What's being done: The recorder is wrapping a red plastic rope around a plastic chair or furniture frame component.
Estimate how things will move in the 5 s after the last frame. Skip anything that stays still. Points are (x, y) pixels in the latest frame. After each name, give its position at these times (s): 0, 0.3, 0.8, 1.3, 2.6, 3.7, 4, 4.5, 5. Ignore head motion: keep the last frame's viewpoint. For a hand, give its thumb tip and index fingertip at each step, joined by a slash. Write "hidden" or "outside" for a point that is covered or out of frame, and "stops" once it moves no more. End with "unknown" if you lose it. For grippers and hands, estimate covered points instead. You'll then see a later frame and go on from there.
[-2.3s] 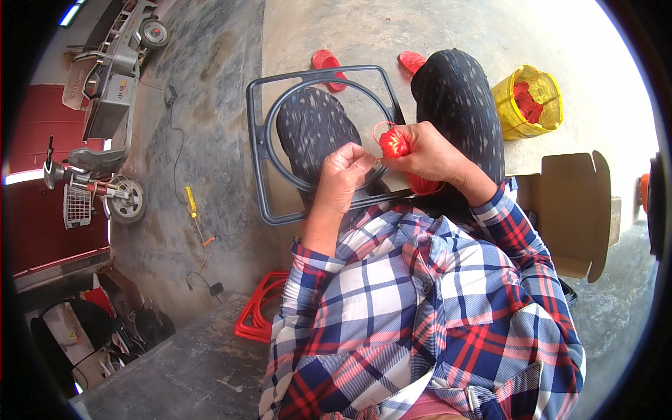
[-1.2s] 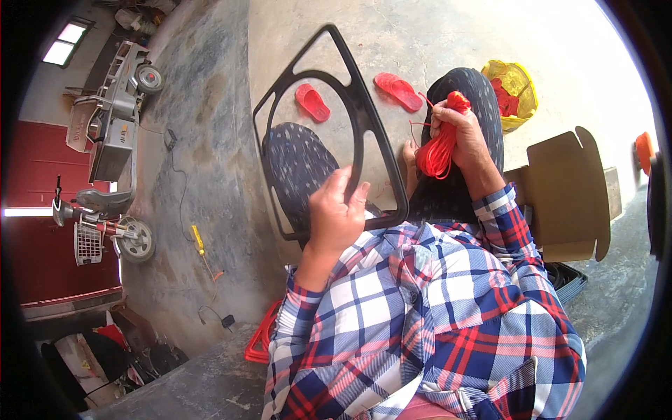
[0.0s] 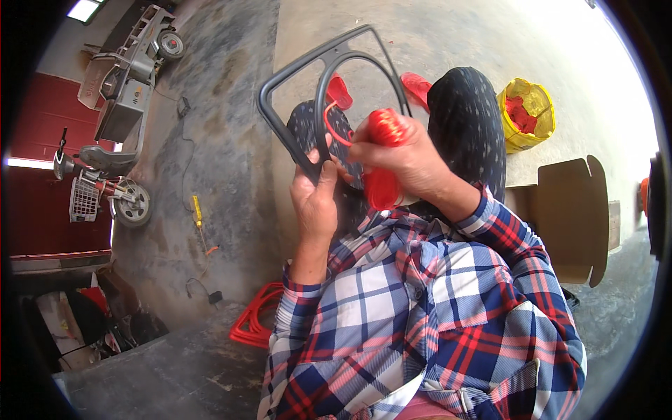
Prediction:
black plastic frame with inner ring: (341, 118) (346, 120) (350, 123) (354, 123) (369, 123) (375, 132) (387, 129) (387, 123) (421, 144)
red plastic rope bundle: (384, 155) (376, 174) (379, 180) (387, 159) (400, 152) (389, 157) (385, 128) (374, 146) (382, 128)
left hand: (333, 161)/(327, 139) (331, 167)/(330, 143) (341, 160)/(337, 146) (353, 166)/(345, 151) (355, 159)/(352, 150) (351, 157)/(354, 159) (366, 159)/(366, 136) (366, 165)/(351, 120) (377, 186)/(378, 182)
right hand: (355, 148)/(356, 142) (351, 175)/(352, 169) (354, 182)/(343, 166) (358, 151)/(356, 144) (371, 141)/(369, 133) (404, 163)/(375, 125) (378, 120)/(381, 93) (406, 121)/(392, 124) (405, 104)/(392, 109)

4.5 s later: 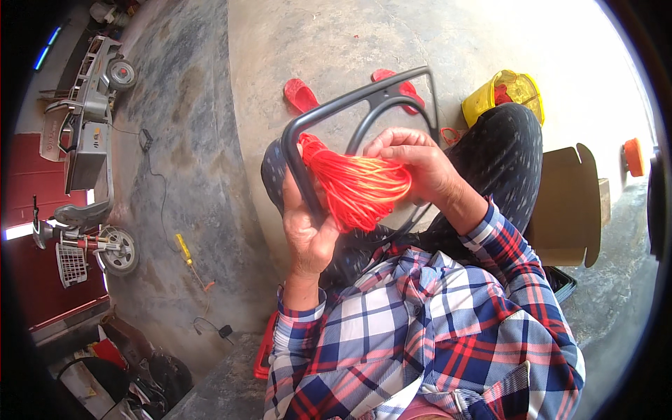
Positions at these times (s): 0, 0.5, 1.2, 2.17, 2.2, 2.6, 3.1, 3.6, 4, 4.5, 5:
black plastic frame with inner ring: (363, 157) (401, 173) (347, 166) (386, 165) (388, 167) (390, 165) (357, 165) (368, 156) (370, 154) stops
red plastic rope bundle: (353, 183) (355, 150) (584, 219) (358, 197) (362, 198) (394, 175) (563, 189) (383, 194) (384, 193) stops
left hand: (349, 207)/(324, 158) (363, 223)/(363, 218) (317, 194)/(316, 185) (349, 205)/(323, 149) (350, 206)/(325, 148) (354, 211)/(356, 204) (325, 200)/(315, 181) (336, 201)/(330, 191) (337, 205)/(332, 194) (343, 209)/(339, 194) (344, 209)/(346, 189)
right hand: (382, 147)/(368, 152) (376, 121)/(364, 127) (617, 173)/(607, 198) (376, 133)/(357, 156) (370, 134)/(352, 156) (406, 147)/(394, 148) (591, 146)/(581, 161) (363, 195)/(342, 181) (365, 201)/(358, 194) (361, 180)/(359, 180) (351, 190)/(359, 191)

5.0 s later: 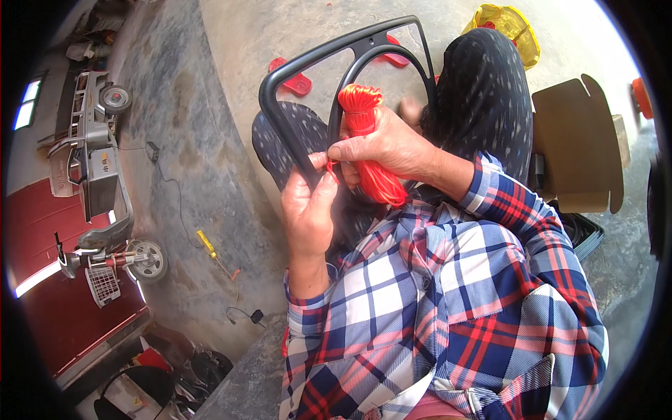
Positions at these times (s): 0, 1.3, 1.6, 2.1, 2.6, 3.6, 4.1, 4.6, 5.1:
black plastic frame with inner ring: (355, 110) (355, 112) (354, 110) (346, 117) (350, 112) (335, 121) (322, 132) stops
red plastic rope bundle: (370, 145) (407, 145) (386, 152) (426, 94) (350, 147) (460, 121) (483, 99) (371, 221) (371, 221)
left hand: (331, 174)/(331, 153) (342, 156)/(325, 150) (337, 153)/(327, 153) (305, 154)/(313, 156) (332, 151)/(296, 112) (300, 168)/(301, 163) (266, 158)/(273, 157) (257, 166)/(295, 164) (264, 165)/(303, 164)
right hand: (332, 152)/(344, 153) (380, 160)/(388, 149) (345, 179)/(357, 168) (410, 55)/(400, 60) (339, 118)/(338, 104) (484, 71)/(448, 79) (492, 56)/(471, 58) (318, 158)/(310, 150) (315, 164)/(311, 155)

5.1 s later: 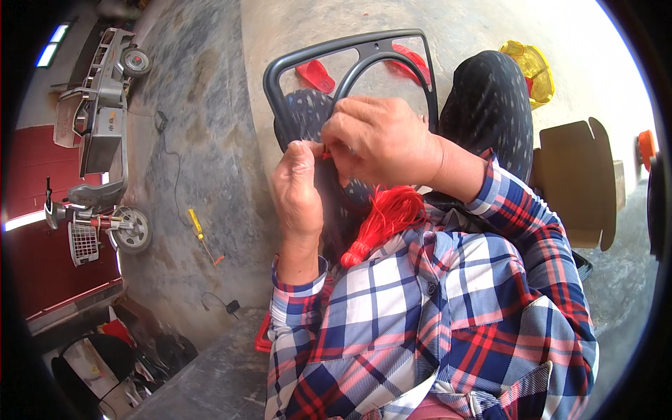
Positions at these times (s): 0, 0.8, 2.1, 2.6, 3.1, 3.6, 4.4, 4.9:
black plastic frame with inner ring: (359, 122) (359, 118) (351, 117) (363, 114) (395, 119) (363, 117) (367, 113) (395, 119)
red plastic rope bundle: (384, 220) (384, 220) (367, 226) (365, 127) (376, 158) (441, 132) (377, 132) (377, 148)
left hand: (294, 142)/(330, 151) (310, 150)/(316, 150) (305, 150)/(311, 144) (337, 141)/(326, 106) (358, 157)/(321, 97) (317, 153)/(314, 139) (337, 144)/(309, 102) (362, 155)/(330, 95)
right hand: (342, 153)/(342, 143) (333, 153)/(339, 157) (387, 216)/(374, 204) (363, 103)/(359, 93) (345, 97)/(328, 107) (458, 91)/(412, 88) (369, 113)/(357, 80) (359, 92)/(345, 99)

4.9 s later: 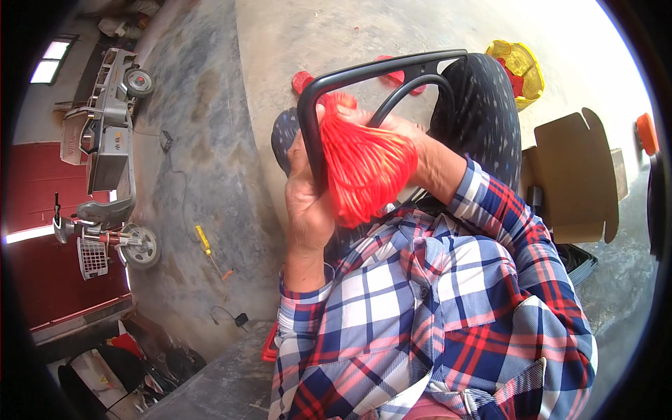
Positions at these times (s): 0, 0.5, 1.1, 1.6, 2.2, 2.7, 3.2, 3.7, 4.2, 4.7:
black plastic frame with inner ring: (380, 134) (356, 137) (361, 134) (351, 136) (350, 133) (361, 131) (368, 134) (362, 132) (362, 132) (349, 136)
red plastic rope bundle: (362, 164) (427, 129) (362, 141) (477, 112) (391, 141) (348, 171) (367, 119) (368, 146) (342, 177) (468, 111)
left hand: (351, 171)/(318, 116) (319, 168)/(324, 161) (344, 171)/(335, 164) (306, 162)/(313, 163) (321, 171)/(311, 160) (330, 173)/(302, 125) (339, 175)/(330, 164) (332, 167)/(330, 164) (338, 169)/(328, 164) (306, 166)/(308, 158)
right hand: (346, 112)/(334, 119) (439, 98)/(424, 110) (345, 173)/(347, 159) (510, 43)/(489, 57) (398, 149)/(361, 110) (376, 117)/(360, 135) (396, 89)/(379, 89) (348, 158)/(347, 147) (344, 183)/(347, 163) (481, 55)/(466, 75)

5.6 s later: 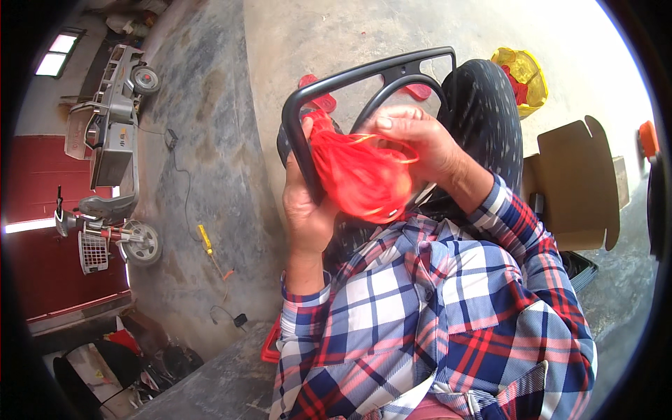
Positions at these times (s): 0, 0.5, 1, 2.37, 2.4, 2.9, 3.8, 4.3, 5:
black plastic frame with inner ring: (372, 134) (377, 138) (369, 134) (350, 137) (349, 136) (362, 134) (357, 135) (351, 138) (384, 137)
red plastic rope bundle: (359, 172) (365, 119) (379, 152) (443, 134) (437, 132) (358, 167) (435, 162) (421, 120) (371, 168)
left hand: (351, 177)/(320, 128) (350, 181)/(341, 167) (339, 170)/(335, 162) (313, 171)/(310, 161) (317, 172)/(312, 161) (356, 170)/(316, 123) (332, 175)/(320, 157) (326, 171)/(318, 157) (357, 204)/(331, 143)
right hand: (379, 120)/(363, 137) (401, 95)/(390, 99) (351, 160)/(351, 148) (442, 91)/(431, 98) (437, 92)/(425, 96) (340, 141)/(347, 133) (480, 137)/(431, 145) (435, 88)/(408, 89) (360, 115)/(346, 124)

